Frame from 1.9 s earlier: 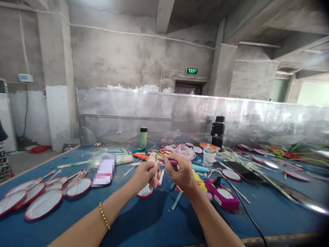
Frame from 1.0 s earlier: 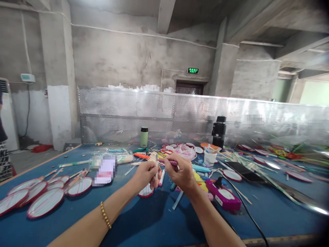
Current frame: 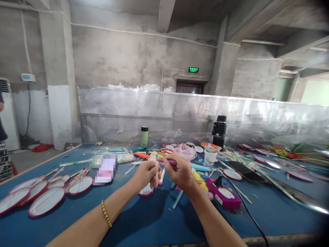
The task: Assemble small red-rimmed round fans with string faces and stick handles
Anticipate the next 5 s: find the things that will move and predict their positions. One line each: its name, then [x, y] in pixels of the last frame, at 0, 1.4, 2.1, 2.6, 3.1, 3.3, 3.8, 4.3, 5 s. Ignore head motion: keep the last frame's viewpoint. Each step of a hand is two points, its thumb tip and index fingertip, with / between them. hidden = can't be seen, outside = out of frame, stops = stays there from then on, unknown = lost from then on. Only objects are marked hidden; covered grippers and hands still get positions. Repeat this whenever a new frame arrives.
purple pen-shaped tool: [171, 162] [173, 161] [172, 161] [176, 160] [187, 155] [189, 154] [198, 183] [184, 193] [184, 200]
pale stick fan handle: [156, 163] [157, 163] [156, 163] [157, 162] [156, 163] [159, 180] [156, 192] [152, 190] [156, 194]
left hand: [162, 169]/[160, 174] [161, 169]/[161, 173] [161, 168]/[161, 173] [161, 169]/[161, 172] [164, 167]/[160, 168] [166, 183]/[164, 184] [160, 199]/[162, 203] [158, 198]/[159, 204] [161, 202]/[162, 209]
right hand: [166, 160]/[164, 164] [167, 159]/[165, 162] [167, 159]/[165, 162] [170, 158]/[168, 161] [181, 152]/[178, 156] [184, 150]/[181, 154] [191, 179]/[189, 174] [182, 192]/[179, 189] [178, 197]/[175, 197]

